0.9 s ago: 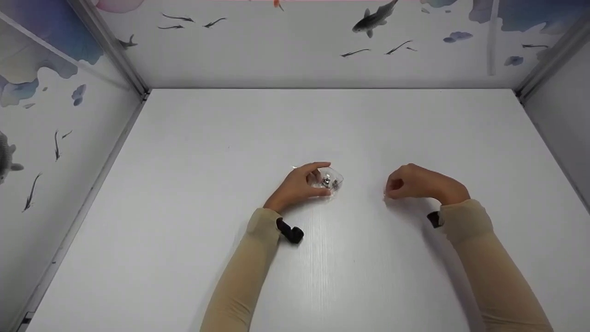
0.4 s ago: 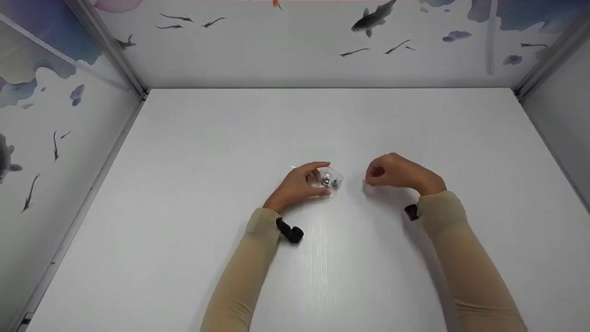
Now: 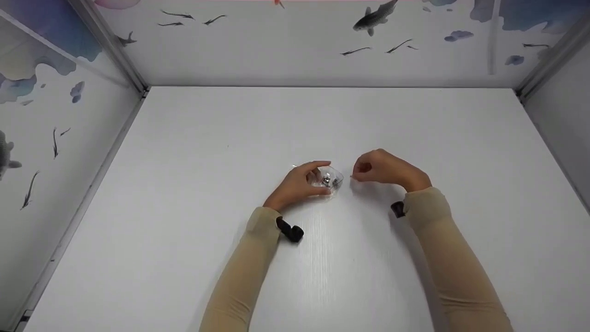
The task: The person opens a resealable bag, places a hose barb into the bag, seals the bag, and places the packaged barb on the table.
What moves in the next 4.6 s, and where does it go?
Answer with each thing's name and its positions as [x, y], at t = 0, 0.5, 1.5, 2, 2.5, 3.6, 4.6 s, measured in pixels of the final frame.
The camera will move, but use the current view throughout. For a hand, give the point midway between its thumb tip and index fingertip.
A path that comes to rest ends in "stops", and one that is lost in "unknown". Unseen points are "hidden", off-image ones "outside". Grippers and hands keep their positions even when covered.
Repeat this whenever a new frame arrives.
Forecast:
clear resealable bag of metal parts: [324, 182] [324, 181] [323, 181] [324, 181] [323, 184] [319, 188] [337, 180]
small metal hose barb: [351, 176] [337, 176] hidden hidden hidden hidden hidden
left hand: [335, 179] [335, 178] [335, 178] [335, 175] [329, 164] [328, 169] [330, 161]
right hand: [358, 179] [344, 178] [336, 179] [342, 189] [342, 201] [340, 197] [363, 167]

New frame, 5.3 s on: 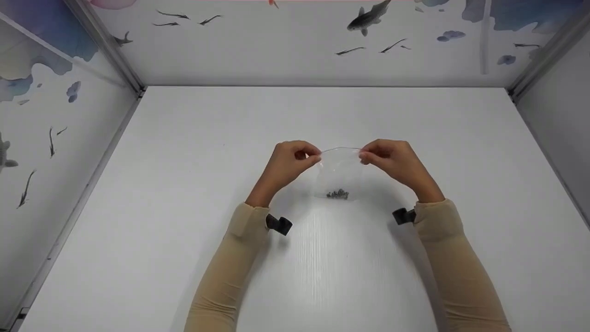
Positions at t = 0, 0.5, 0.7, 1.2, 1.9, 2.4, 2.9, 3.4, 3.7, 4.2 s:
left hand: [325, 158] [324, 158] [325, 157] [332, 156] [334, 156] [337, 158] [333, 154] [331, 152] [329, 153] [325, 146]
right hand: [364, 158] [363, 159] [363, 159] [358, 159] [357, 159] [351, 162] [352, 160] [345, 159] [347, 159] [354, 150]

